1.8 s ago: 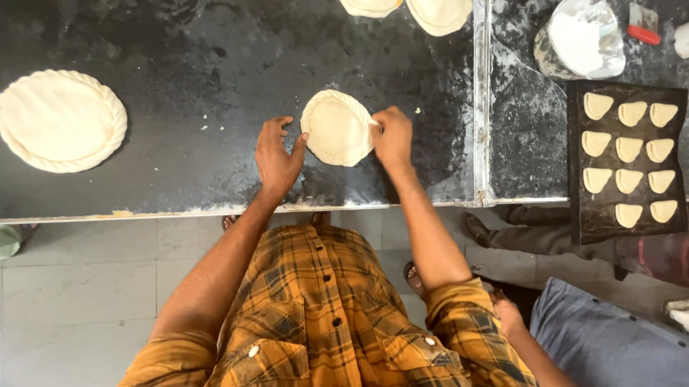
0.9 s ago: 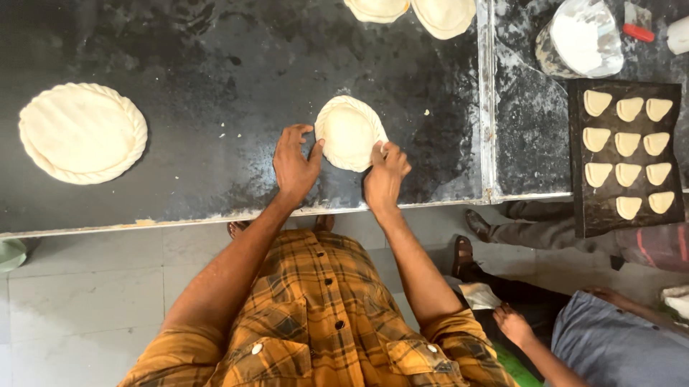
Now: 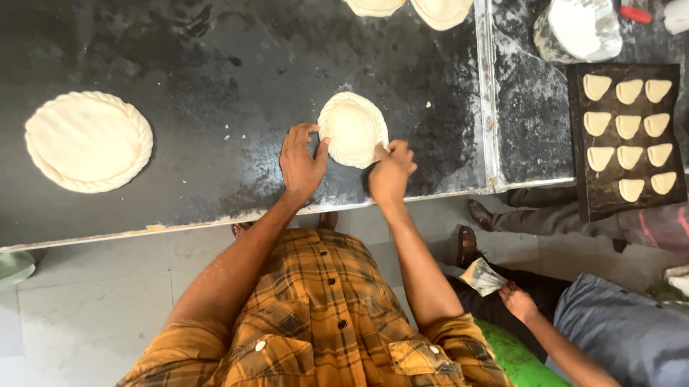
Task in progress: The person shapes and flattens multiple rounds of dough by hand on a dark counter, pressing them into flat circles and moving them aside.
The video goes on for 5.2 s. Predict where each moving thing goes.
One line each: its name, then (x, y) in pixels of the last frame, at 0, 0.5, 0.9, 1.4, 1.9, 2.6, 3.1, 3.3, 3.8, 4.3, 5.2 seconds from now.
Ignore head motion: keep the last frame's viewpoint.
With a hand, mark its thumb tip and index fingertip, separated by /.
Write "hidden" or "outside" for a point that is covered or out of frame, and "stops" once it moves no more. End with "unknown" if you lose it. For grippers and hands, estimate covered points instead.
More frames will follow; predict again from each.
small crimped dough round: (353, 130) (354, 129) (354, 131) (349, 128) (349, 130) (358, 139) (368, 143) (370, 142) (374, 141) (373, 142) (378, 137)
left hand: (327, 142)/(316, 128) (327, 142)/(317, 129) (327, 142)/(318, 131) (325, 144)/(316, 128) (327, 145)/(319, 129) (366, 124)/(353, 99) (339, 157)/(315, 136) (332, 158)/(317, 142) (339, 157)/(329, 149) (340, 157)/(332, 152) (346, 152)/(338, 149)
right hand: (381, 161)/(377, 148) (376, 155)/(376, 152) (385, 159)/(395, 154) (368, 167)/(368, 158) (373, 157)/(376, 153) (379, 132)/(382, 131) (394, 114)/(398, 105) (405, 133)/(407, 123) (412, 143)/(404, 140) (408, 138)/(407, 136) (413, 156)/(408, 146)

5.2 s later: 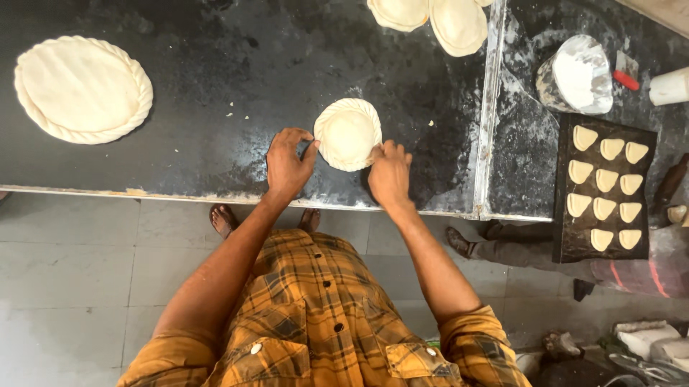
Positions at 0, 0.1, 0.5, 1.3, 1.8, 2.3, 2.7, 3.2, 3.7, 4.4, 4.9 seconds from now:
small crimped dough round: (348, 134) (347, 134) (348, 136) (348, 133) (351, 134) (353, 133) (351, 134) (337, 141) (333, 141) (306, 132) (316, 133)
left hand: (315, 143)/(309, 138) (316, 144)/(308, 140) (317, 145)/(310, 140) (320, 144)/(313, 139) (322, 142)/(315, 137) (331, 150)/(320, 125) (351, 181)/(350, 136) (296, 131)/(291, 101) (267, 139)/(264, 128) (291, 137)/(283, 103) (275, 108)/(280, 91)
right hand: (378, 160)/(376, 150) (382, 152)/(372, 148) (379, 153)/(383, 152) (381, 156)/(378, 152) (383, 157)/(379, 152) (394, 148)/(396, 132) (330, 204)/(358, 131) (308, 175)/(349, 115) (282, 170)/(323, 112) (268, 178)/(314, 126) (294, 161)/(335, 112)

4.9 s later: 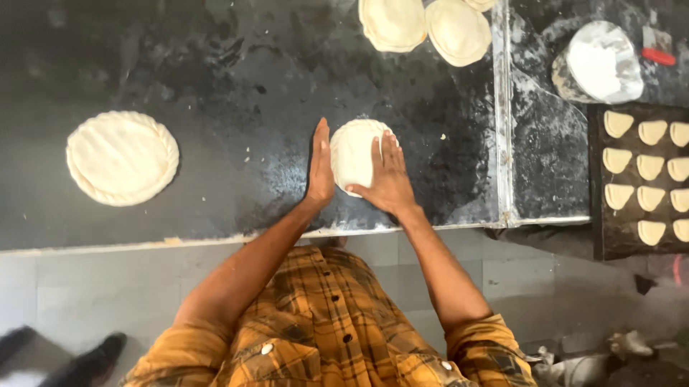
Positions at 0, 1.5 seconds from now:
small crimped dough round: (364, 157) (395, 158)
left hand: (323, 140)/(323, 121) (351, 144)/(349, 123)
right hand: (344, 187)/(378, 133) (369, 190)/(387, 128)

